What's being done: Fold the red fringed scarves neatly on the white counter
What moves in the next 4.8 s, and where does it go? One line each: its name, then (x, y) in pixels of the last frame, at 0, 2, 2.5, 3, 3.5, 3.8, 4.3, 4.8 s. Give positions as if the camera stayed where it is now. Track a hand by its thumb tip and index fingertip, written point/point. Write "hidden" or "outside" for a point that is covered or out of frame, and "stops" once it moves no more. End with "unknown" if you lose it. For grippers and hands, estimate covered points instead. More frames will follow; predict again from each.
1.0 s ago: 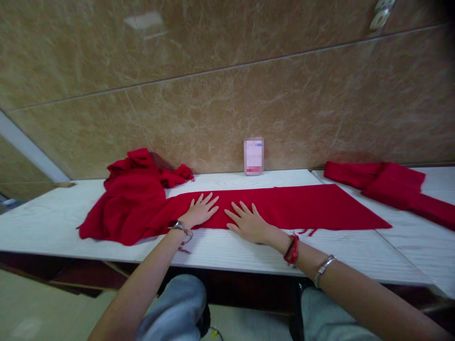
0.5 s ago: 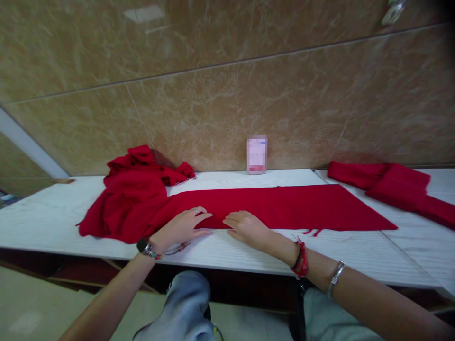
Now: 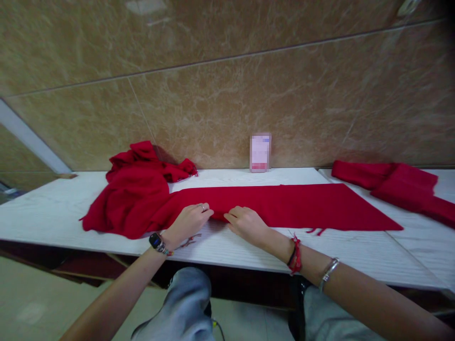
red fringed scarf: (222, 203) (208, 208) (206, 207) (212, 206) (225, 203) (228, 204) (233, 202) (222, 204)
right hand: (229, 225)/(227, 222) (218, 205)/(207, 208) (213, 204)/(204, 200) (221, 197)/(214, 187) (246, 231)/(235, 226) (250, 231)/(236, 228) (247, 230)/(241, 223) (234, 225)/(229, 226)

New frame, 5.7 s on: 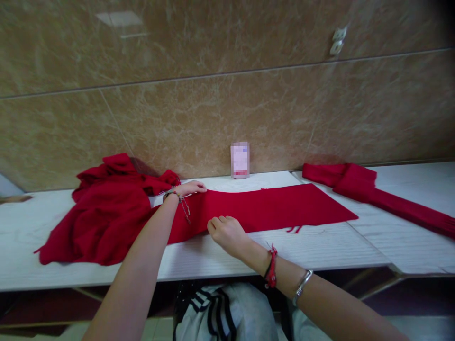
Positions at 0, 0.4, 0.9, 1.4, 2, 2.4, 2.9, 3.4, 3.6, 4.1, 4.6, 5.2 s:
red fringed scarf: (203, 209) (221, 188) (280, 192) (276, 202) (270, 190) (248, 195) (245, 199) (248, 196) (246, 198) (252, 196) (251, 199) (251, 201)
left hand: (208, 193)/(206, 193) (234, 160)/(230, 162) (312, 154)/(307, 157) (308, 176)/(305, 179) (278, 211)/(280, 196) (250, 208)/(263, 203) (273, 215)/(280, 208) (274, 207)/(279, 205) (267, 207)/(270, 208) (262, 209)/(262, 214) (261, 217)/(272, 217) (264, 221)/(278, 221)
right hand: (214, 229)/(212, 229) (257, 198)/(243, 186) (356, 191)/(337, 177) (356, 210)/(338, 197) (344, 209)/(324, 198) (335, 209)/(316, 202) (315, 206)/(307, 204) (320, 207)/(308, 203) (328, 210)/(308, 202) (333, 207)/(322, 205) (335, 211)/(329, 208) (345, 217)/(338, 217)

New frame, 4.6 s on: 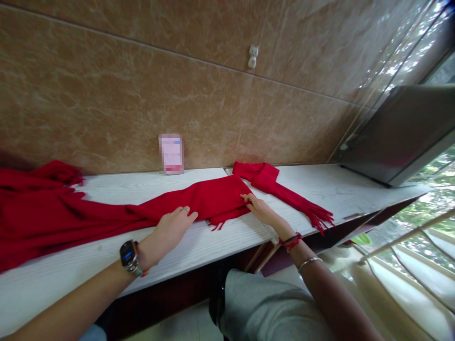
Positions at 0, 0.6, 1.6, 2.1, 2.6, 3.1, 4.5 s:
red fringed scarf: (174, 200) (174, 202) (174, 203) (171, 205) (171, 203) (169, 203) (167, 207)
left hand: (181, 219)/(195, 216) (184, 222)/(200, 220) (199, 221)/(208, 212) (198, 218)/(204, 216) (198, 215)/(203, 215) (194, 218)/(208, 217) (199, 221)/(205, 220)
right hand: (247, 204)/(243, 202) (252, 209)/(248, 209) (240, 209)/(233, 208) (241, 210)/(235, 211) (242, 208)/(234, 206) (245, 211)/(233, 211) (226, 217)/(219, 217)

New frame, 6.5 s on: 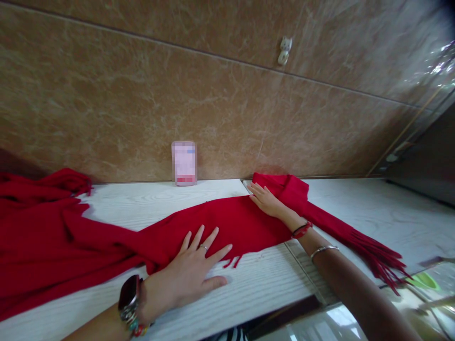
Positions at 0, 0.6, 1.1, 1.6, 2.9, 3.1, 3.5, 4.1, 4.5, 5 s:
red fringed scarf: (171, 235) (177, 229) (181, 231) (191, 227) (181, 231) (180, 233) (181, 232) stops
left hand: (227, 282)/(232, 248) (222, 273)/(229, 249) (239, 250)/(239, 245) (239, 245)/(242, 245) (233, 242)/(239, 242) (233, 238)/(239, 237) (234, 245)/(238, 238) (233, 248)/(238, 251) (235, 251)/(242, 257) (239, 246)/(246, 238)
right hand: (251, 196)/(246, 186) (242, 209)/(235, 199) (235, 218)/(228, 206) (255, 241)/(245, 233) (255, 236)/(245, 239) (254, 245)/(242, 236) (255, 232)/(253, 234) (266, 233)/(266, 241) (275, 239)/(275, 246) (261, 233)/(259, 232)

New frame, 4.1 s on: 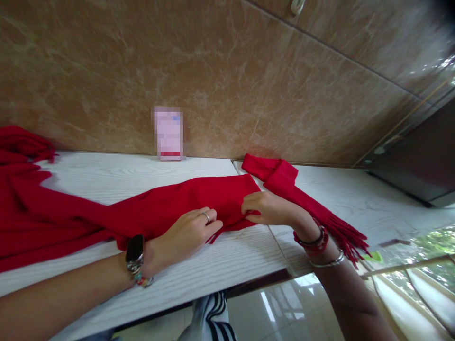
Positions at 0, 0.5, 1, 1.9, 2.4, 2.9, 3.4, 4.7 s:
left hand: (213, 226)/(217, 229) (214, 229)/(221, 235) (219, 225)/(227, 217) (217, 229)/(211, 201) (222, 236)/(217, 229) (220, 225)/(221, 227) (222, 230)/(220, 227) (216, 234)/(219, 234)
right hand: (248, 213)/(247, 220) (257, 219)/(255, 225) (243, 213)/(241, 212) (230, 229)/(221, 196) (234, 241)/(217, 200) (235, 229)/(223, 220) (237, 220)/(234, 226) (247, 222)/(244, 227)

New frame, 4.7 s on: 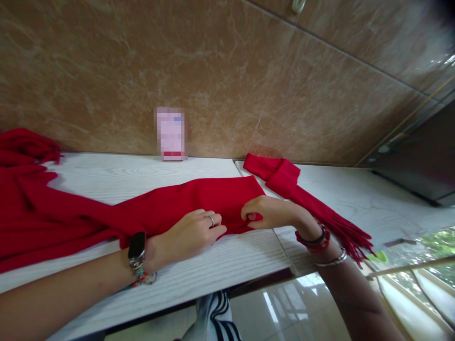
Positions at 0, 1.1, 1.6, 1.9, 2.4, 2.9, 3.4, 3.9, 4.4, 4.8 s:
red fringed scarf: (164, 207) (157, 206) (150, 206) (154, 205) (155, 202) (150, 202) (153, 204) (155, 205) stops
left hand: (218, 233)/(222, 233) (221, 233)/(229, 211) (209, 214)/(204, 194) (209, 215)/(204, 193) (208, 215)/(197, 191) (206, 214)/(204, 193) (217, 235)/(219, 220) (215, 236)/(216, 233) (213, 233)/(220, 230) (211, 231)/(217, 229)
right hand: (249, 221)/(246, 227) (246, 225)/(251, 228) (224, 211)/(217, 198) (246, 197)/(241, 187) (228, 190)/(224, 182) (217, 210)/(215, 193) (249, 219)/(243, 206) (237, 232)/(230, 230) (240, 222)/(237, 227) (244, 223)/(237, 223)

